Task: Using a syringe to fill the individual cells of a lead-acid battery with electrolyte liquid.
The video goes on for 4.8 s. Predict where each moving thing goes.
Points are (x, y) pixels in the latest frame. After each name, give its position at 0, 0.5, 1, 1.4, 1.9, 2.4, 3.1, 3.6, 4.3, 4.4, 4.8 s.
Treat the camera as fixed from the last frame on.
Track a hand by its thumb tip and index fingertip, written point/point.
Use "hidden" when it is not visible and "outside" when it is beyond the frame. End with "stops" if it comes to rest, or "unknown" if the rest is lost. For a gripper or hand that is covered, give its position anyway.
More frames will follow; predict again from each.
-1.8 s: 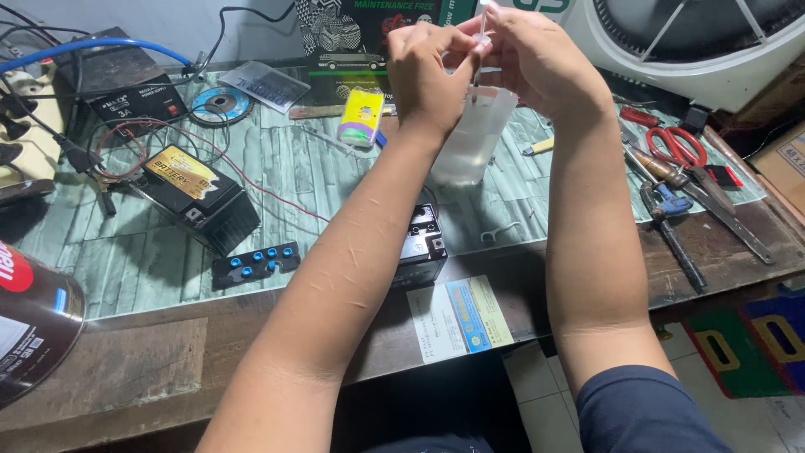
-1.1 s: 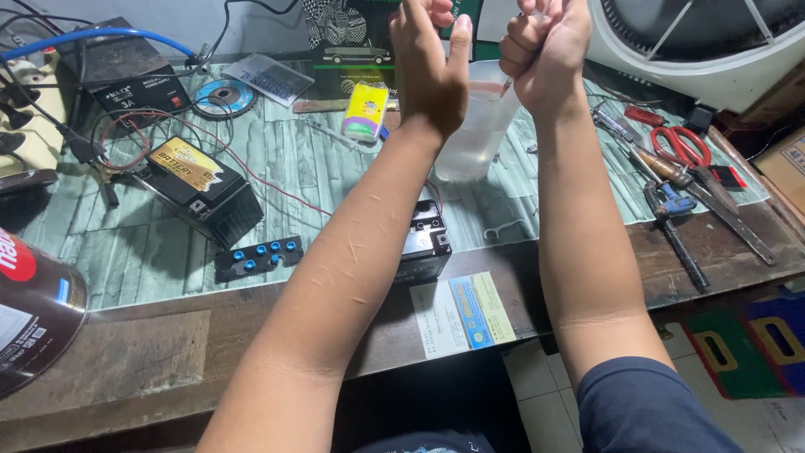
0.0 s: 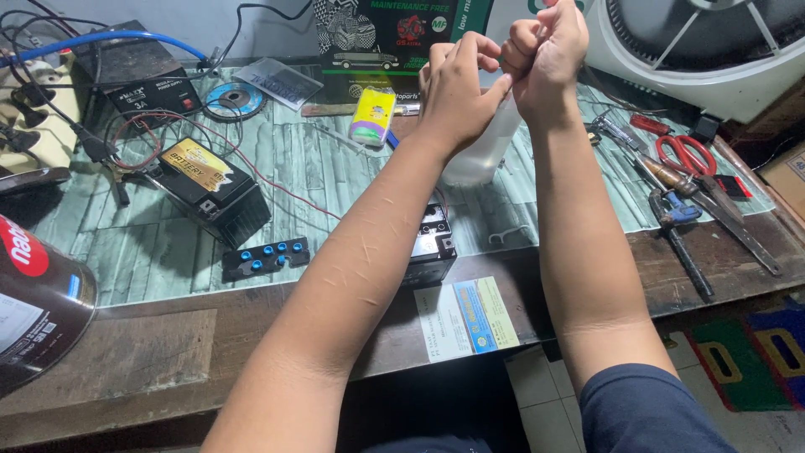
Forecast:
left hand: (506, 79)/(495, 59) (509, 74)/(489, 61) (512, 79)/(500, 80) (507, 82)/(498, 83) (512, 84)/(499, 84) (511, 82)/(499, 84) (509, 79)/(506, 83) (505, 61)/(512, 73) (505, 74)/(509, 80) (511, 68)/(508, 77) (504, 67)/(487, 68)
right hand: (541, 15)/(551, 30) (495, 37)/(499, 45) (505, 37)/(515, 50) (505, 34)/(510, 53) (512, 23)/(522, 36) (521, 14)/(509, 8) outside/(526, 41) (560, 3)/(529, 32) (519, 5)/(530, 42) (519, 15)/(535, 27) (507, 8)/(487, 54)

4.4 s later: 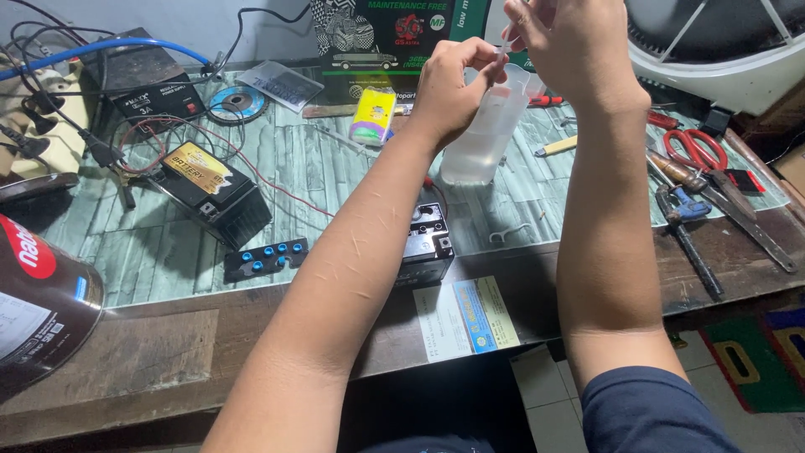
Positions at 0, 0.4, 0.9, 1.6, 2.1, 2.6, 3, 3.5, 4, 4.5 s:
thin clear syringe with white plunger: (503, 52) (494, 47) (485, 41) (380, 159) (364, 178) (370, 183) (393, 178) (390, 194) (396, 170) (592, 64)
left hand: (505, 60)/(503, 69) (498, 60)/(480, 61) (425, 3)/(417, 6) (330, 157)/(348, 175) (331, 163)/(346, 178) (328, 157)/(345, 182) (339, 165)/(356, 185) (342, 166)/(358, 185) (340, 166)/(356, 184) (382, 125)/(379, 126)
right hand: (510, 6)/(527, 18) outside/(478, 47) outside/(490, 5) (391, 65)/(412, 138) (360, 126)/(378, 167) (381, 119)/(356, 194) (420, 120)/(400, 188) (397, 137)/(405, 181) (430, 120)/(408, 146) (628, 49)/(641, 37)

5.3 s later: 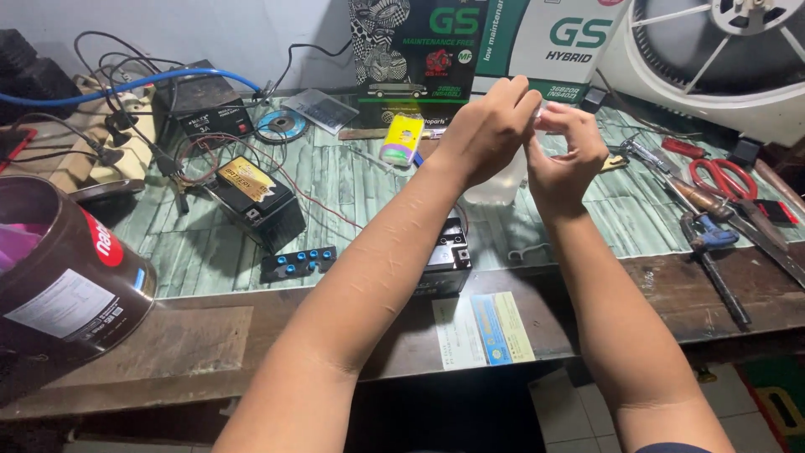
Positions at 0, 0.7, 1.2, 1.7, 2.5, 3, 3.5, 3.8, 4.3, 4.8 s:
left hand: (523, 113)/(524, 115) (528, 107)/(520, 111) (527, 104)/(522, 111) (527, 105)/(521, 109) (530, 103)/(523, 107) (531, 98)/(522, 102) (534, 109)/(519, 117) (526, 108)/(522, 114) (530, 106)/(527, 108) (530, 101)/(526, 101)

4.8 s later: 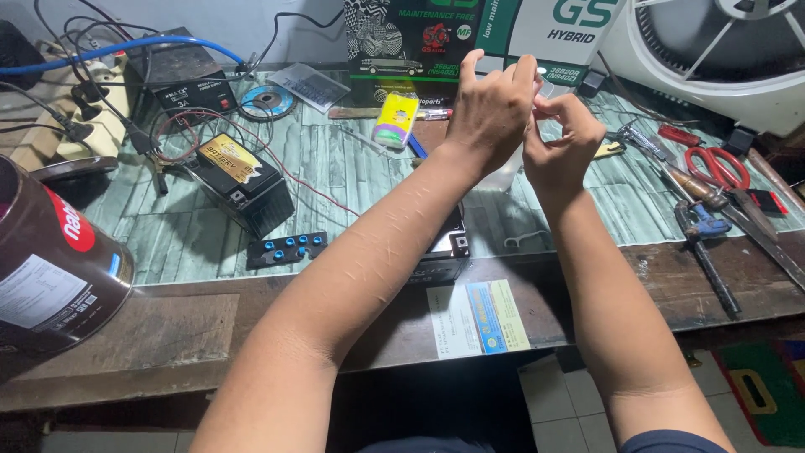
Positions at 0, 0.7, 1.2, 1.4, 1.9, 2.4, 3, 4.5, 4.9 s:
thin clear syringe with white plunger: (536, 97) (538, 87) (531, 86) (533, 88) (597, 76) (662, 100) (553, 177) (505, 175) (499, 182)
left hand: (537, 80)/(532, 80) (540, 89)/(526, 91) (537, 68)/(526, 65) (536, 69)/(525, 71) (506, 29)/(506, 28) (351, 197)/(356, 181) (385, 253)/(375, 202) (362, 211)/(378, 203) (362, 209)/(379, 203)
right hand: (528, 104)/(534, 111) (535, 95)/(532, 112) (520, 105)/(528, 112) (524, 105)/(530, 110) (598, 72)/(607, 75) (644, 112)/(655, 93) (636, 133)/(567, 187) (546, 137)/(506, 169) (527, 144)/(504, 157)

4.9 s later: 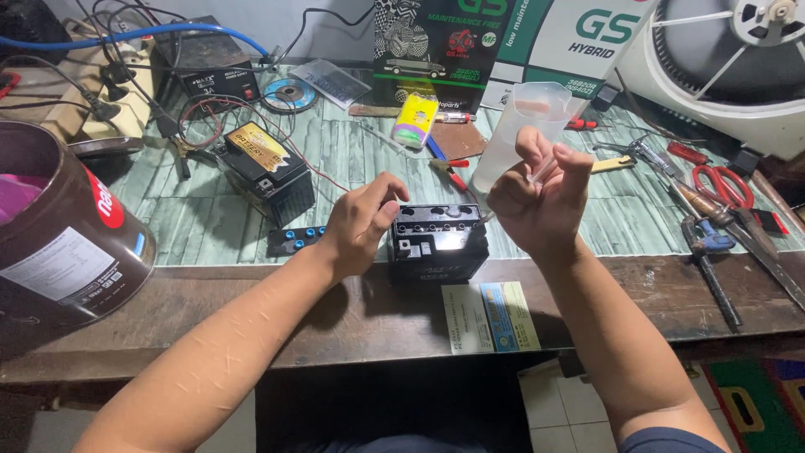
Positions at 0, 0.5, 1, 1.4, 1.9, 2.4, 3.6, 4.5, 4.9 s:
thin clear syringe with white plunger: (530, 184) (527, 186) (531, 186) (554, 160) (514, 131) (519, 139) (483, 141) (477, 139) (475, 135)
thin clear syringe with needle: (387, 141) (387, 141) (387, 141) (387, 141) (387, 141) hidden (413, 120) (424, 131) (432, 136)
left hand: (393, 202)/(406, 198) (396, 203)/(407, 198) (396, 203)/(407, 198) (395, 204)/(405, 198) (393, 190)/(388, 187) (432, 153)/(396, 130) (425, 180)/(426, 159) (433, 194)/(437, 184) (434, 196)/(437, 184)
right hand: (560, 149)/(537, 160) (541, 163)/(535, 150) (543, 165)/(545, 152) (604, 134)/(592, 134) (511, 142)/(508, 132) (535, 147)/(544, 155) (498, 156)/(509, 159) (487, 163)/(500, 163) (482, 161)/(497, 159)

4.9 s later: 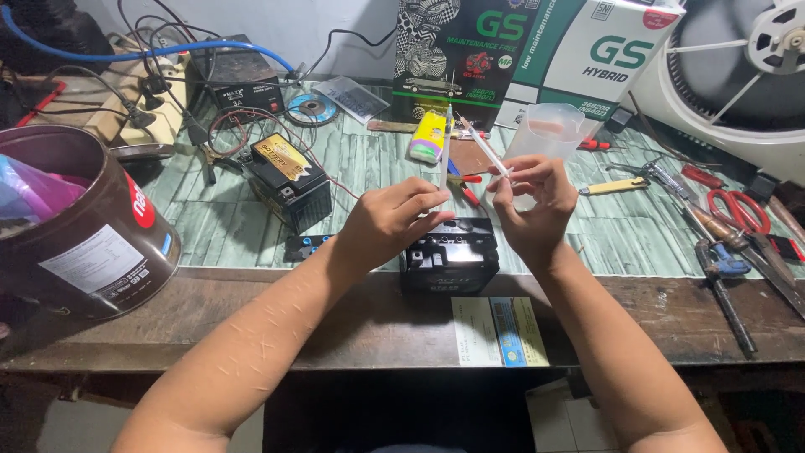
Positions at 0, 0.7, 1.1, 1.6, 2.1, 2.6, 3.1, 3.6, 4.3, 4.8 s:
thin clear syringe with white plunger: (488, 151) (485, 140) (490, 148) (495, 155) (458, 178) (472, 177) hidden hidden hidden hidden
thin clear syringe with needle: (447, 151) (435, 149) (435, 157) (446, 153) (435, 163) (445, 143) outside (600, 36) (401, 139) (46, 13)
left hand: (447, 208)/(450, 197) (437, 201)/(441, 198) (438, 202)/(436, 209) (438, 206)/(438, 204) (438, 204)/(439, 200) (448, 195)/(448, 174) (652, 18)/(651, 9) (598, 58)/(569, 51) (398, 169)/(412, 160) (24, 41)/(22, 51)
right hand: (494, 177)/(509, 175) (479, 178)/(498, 175) (460, 195)/(474, 179) (465, 198)/(476, 185) (459, 196)/(463, 183) (482, 181)/(510, 146) (626, 32)/(646, 84) (587, 63)/(576, 58) (429, 153)/(443, 166) (426, 195)/(455, 185)

